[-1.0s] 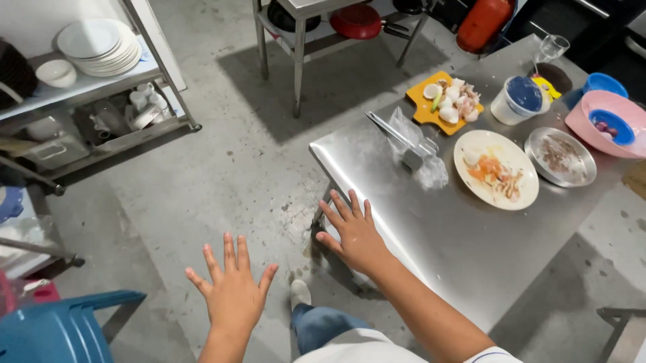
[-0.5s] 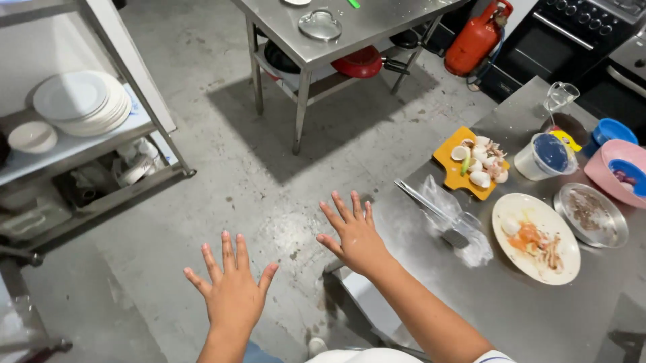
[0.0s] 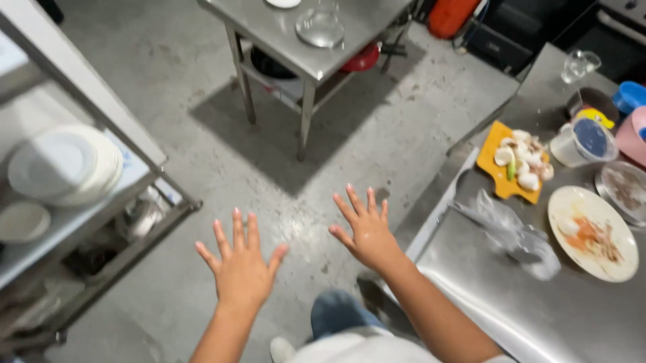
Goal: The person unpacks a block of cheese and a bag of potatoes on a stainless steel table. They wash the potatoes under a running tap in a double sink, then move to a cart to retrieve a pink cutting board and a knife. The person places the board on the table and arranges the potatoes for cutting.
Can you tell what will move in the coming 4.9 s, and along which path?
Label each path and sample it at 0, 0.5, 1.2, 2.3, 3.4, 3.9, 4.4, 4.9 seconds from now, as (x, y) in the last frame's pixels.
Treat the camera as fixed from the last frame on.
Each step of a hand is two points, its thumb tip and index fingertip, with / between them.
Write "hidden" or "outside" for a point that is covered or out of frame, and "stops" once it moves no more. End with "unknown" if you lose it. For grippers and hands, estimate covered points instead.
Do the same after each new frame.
white ribbed ramekin bowl: hidden outside outside outside (422, 26) (460, 5) outside outside
left hand: (282, 246)/(246, 214) (264, 110)/(237, 81) outside outside (413, 7)/(434, 18) outside outside outside
right hand: (330, 229)/(337, 195) (297, 97)/(303, 70) (282, 5)/outside outside (431, 98)/(452, 88) (474, 68)/(495, 60) (526, 32)/(542, 31) (581, 11)/(597, 10)

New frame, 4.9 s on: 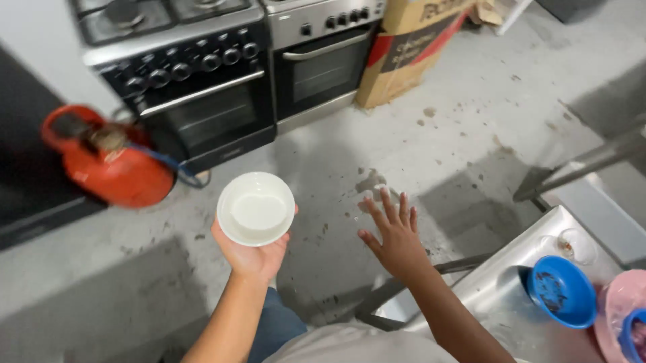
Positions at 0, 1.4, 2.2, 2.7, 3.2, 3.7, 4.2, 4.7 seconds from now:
white ribbed ramekin bowl: (256, 209) outside outside outside outside outside outside outside
left hand: (224, 205)/(261, 183) outside outside outside outside outside outside outside
right hand: (361, 233)/(368, 199) (528, 42)/(546, 36) (643, 1)/outside outside outside outside outside outside

